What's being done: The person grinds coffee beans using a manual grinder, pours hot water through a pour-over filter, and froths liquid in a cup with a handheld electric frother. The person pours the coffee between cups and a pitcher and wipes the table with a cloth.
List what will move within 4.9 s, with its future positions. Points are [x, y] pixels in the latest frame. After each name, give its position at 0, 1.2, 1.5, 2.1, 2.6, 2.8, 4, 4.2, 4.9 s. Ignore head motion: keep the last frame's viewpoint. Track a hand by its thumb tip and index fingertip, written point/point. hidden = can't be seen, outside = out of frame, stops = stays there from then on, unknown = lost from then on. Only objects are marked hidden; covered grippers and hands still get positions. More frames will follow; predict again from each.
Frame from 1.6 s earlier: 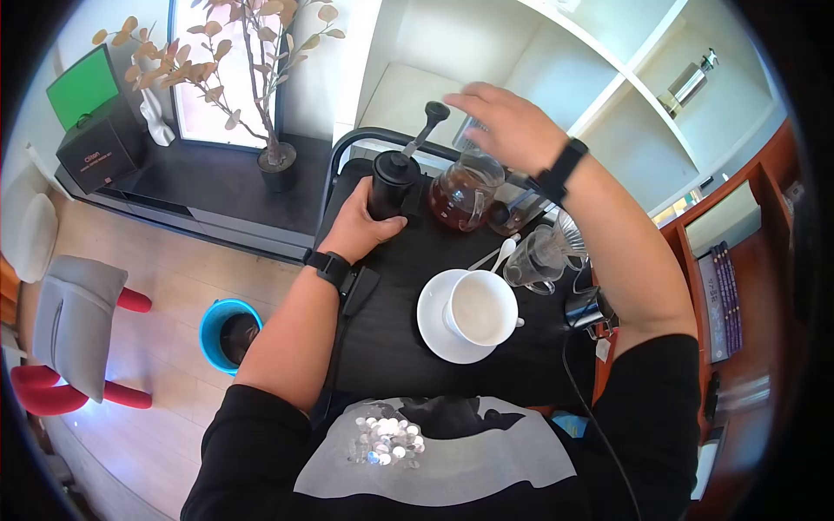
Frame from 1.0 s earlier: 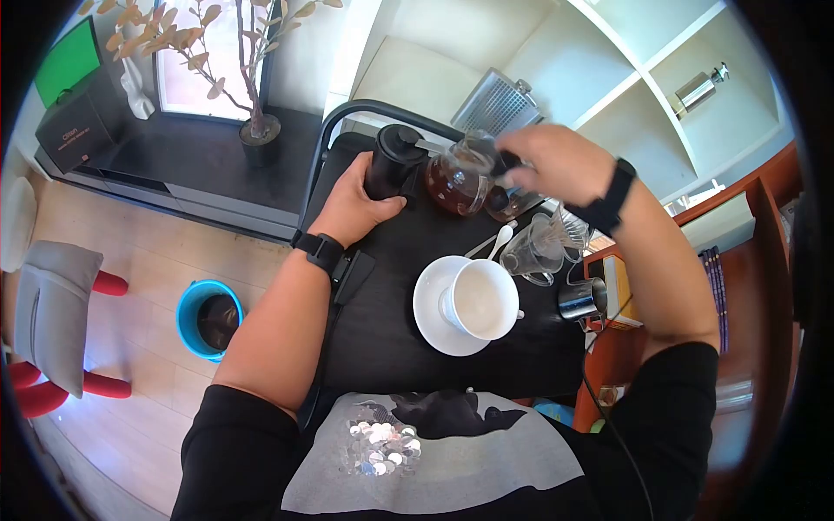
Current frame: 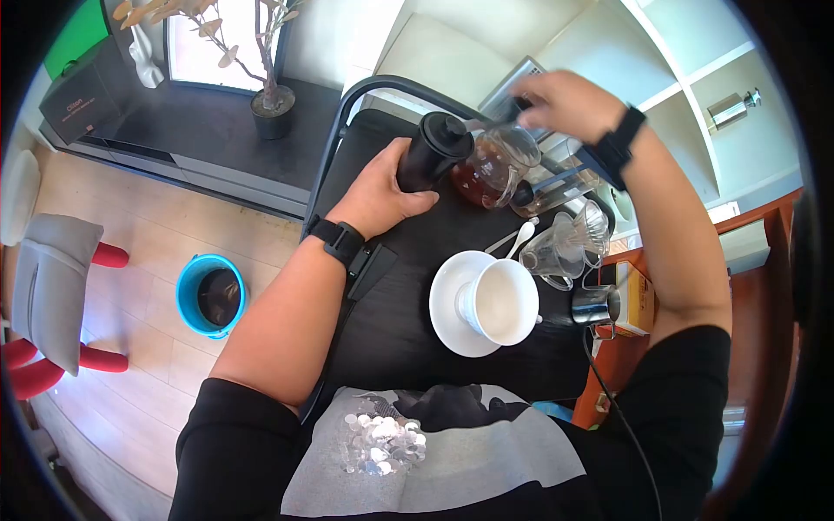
black manual coffee grinder: [431, 151] [442, 152] [418, 163] [446, 156] [437, 158] [433, 141] [446, 129] [431, 159] [438, 153]
left hand: [433, 197]/[424, 155] [431, 199]/[423, 150] [433, 202]/[425, 152] [431, 204]/[424, 148] [439, 203]/[429, 155] [449, 204]/[440, 151] [437, 171]/[441, 155] [439, 200]/[431, 153] [434, 200]/[426, 145]
right hand: [529, 123]/[520, 96] [561, 148]/[548, 120] [540, 292]/[507, 241] [442, 52]/[426, 35] [545, 294]/[532, 256] [430, 279]/[393, 232] [412, 271]/[379, 218] [331, 101]/[323, 77] [556, 264]/[545, 225]

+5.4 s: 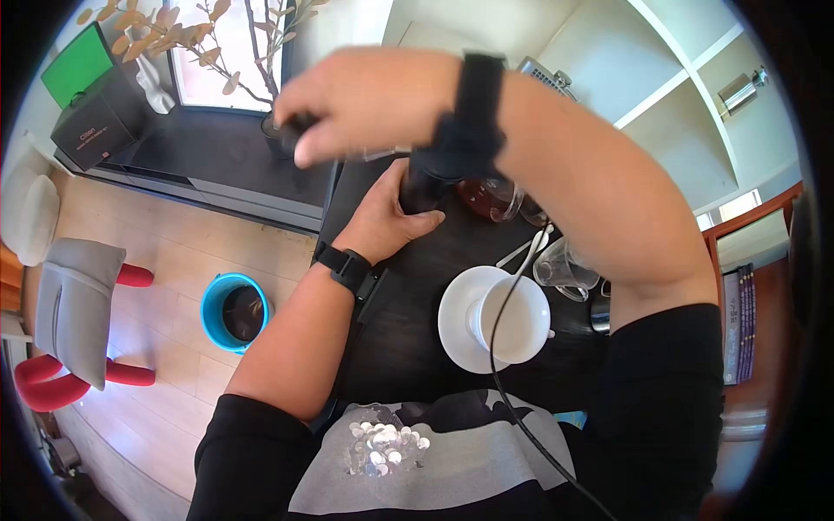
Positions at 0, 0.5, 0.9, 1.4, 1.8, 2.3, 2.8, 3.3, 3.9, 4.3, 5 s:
black manual coffee grinder: [425, 184] [427, 167] [415, 155] [410, 158] stops
clear pour-over dripper: hidden [603, 236] [603, 236] [603, 236] [603, 236] [603, 236] [606, 232] [636, 243] [606, 245] stops
left hand: [439, 217]/[430, 167] [439, 214]/[423, 168] [428, 199]/[408, 156] [425, 187]/[404, 152] [408, 192]/[377, 148] [395, 191]/[370, 150] unknown
right hand: [309, 152]/[299, 118] [500, 103]/[501, 83] [551, 148]/[547, 99] [595, 346]/[592, 329] [595, 341]/[594, 320] [607, 291]/[611, 272] [614, 257]/[599, 256] [652, 279]/[636, 279] [630, 279]/[612, 286] [646, 317]/[649, 299] [634, 333]/[628, 340]

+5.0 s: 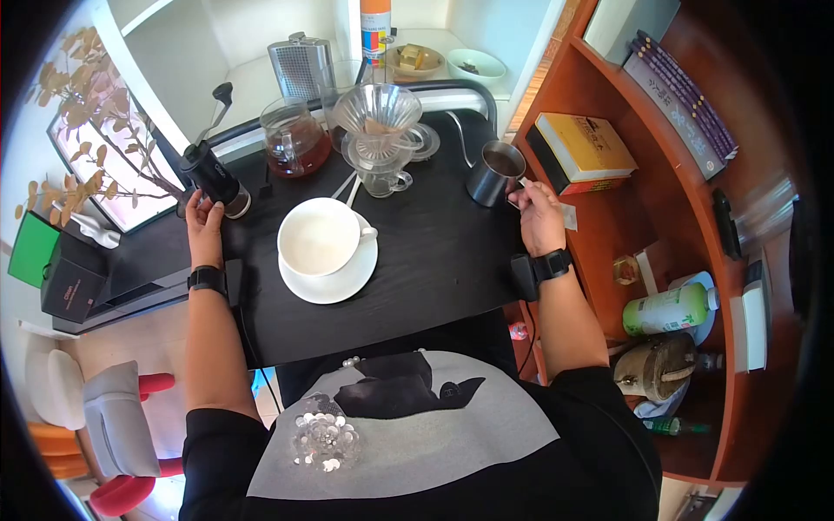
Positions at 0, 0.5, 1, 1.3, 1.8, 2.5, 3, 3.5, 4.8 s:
steel gooseneck kettle: [495, 175] [525, 153] [524, 120] [521, 111] [515, 105] [534, 94] [503, 102] [512, 89] [517, 101]
right hand: [530, 182]/[528, 193] [580, 162]/[576, 176] [598, 97]/[599, 126] [591, 78]/[595, 107] [589, 58]/[592, 94] [603, 51]/[607, 88] [575, 44]/[577, 80] [579, 40]/[583, 74] [580, 48]/[592, 91]

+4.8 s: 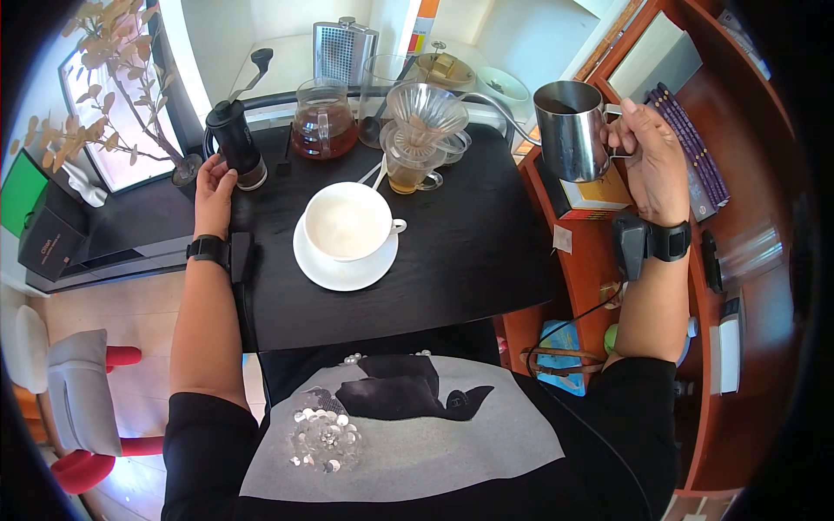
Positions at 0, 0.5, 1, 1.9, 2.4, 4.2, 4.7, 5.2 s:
steel gooseneck kettle: [571, 130] [557, 121] [581, 121] [580, 122] [579, 120] [546, 129] [533, 156] [532, 168]
right hand: [630, 100]/[632, 135] [622, 93]/[618, 123] [651, 96]/[646, 128] [651, 92]/[646, 127] [649, 93]/[643, 124] [607, 96]/[610, 129] [595, 165]/[587, 182] [569, 178]/[564, 190]

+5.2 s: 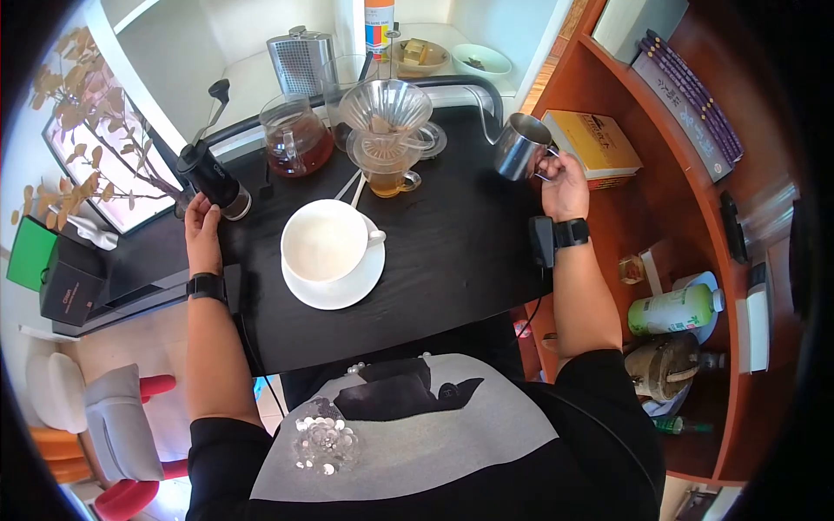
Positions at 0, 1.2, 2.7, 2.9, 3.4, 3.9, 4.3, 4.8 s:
steel gooseneck kettle: [521, 147] [488, 122] stops
right hand: [564, 152]/[560, 166] [494, 187]/[506, 160] [453, 276]/[441, 230] [461, 222]/[447, 193] [506, 159]/[475, 162] [536, 153]/[505, 153] [580, 169]/[553, 163] [562, 199]/[527, 197]

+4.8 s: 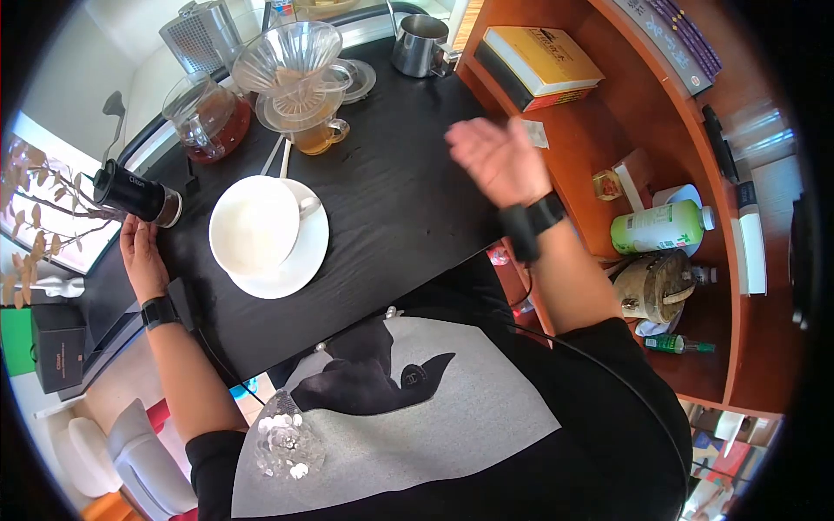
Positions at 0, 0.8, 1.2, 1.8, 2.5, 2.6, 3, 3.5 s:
left hand: [137, 224]/[134, 211] [139, 222]/[136, 209] [139, 223]/[135, 210] [113, 233]/[107, 219] [516, 357]/[523, 255] [513, 351]/[539, 263] [347, 323]/[399, 277] [194, 340]/[193, 333]
right hand: [520, 119]/[480, 121] [393, 97]/[361, 118] [483, 75]/[452, 81] [475, 165]/[469, 127] unknown

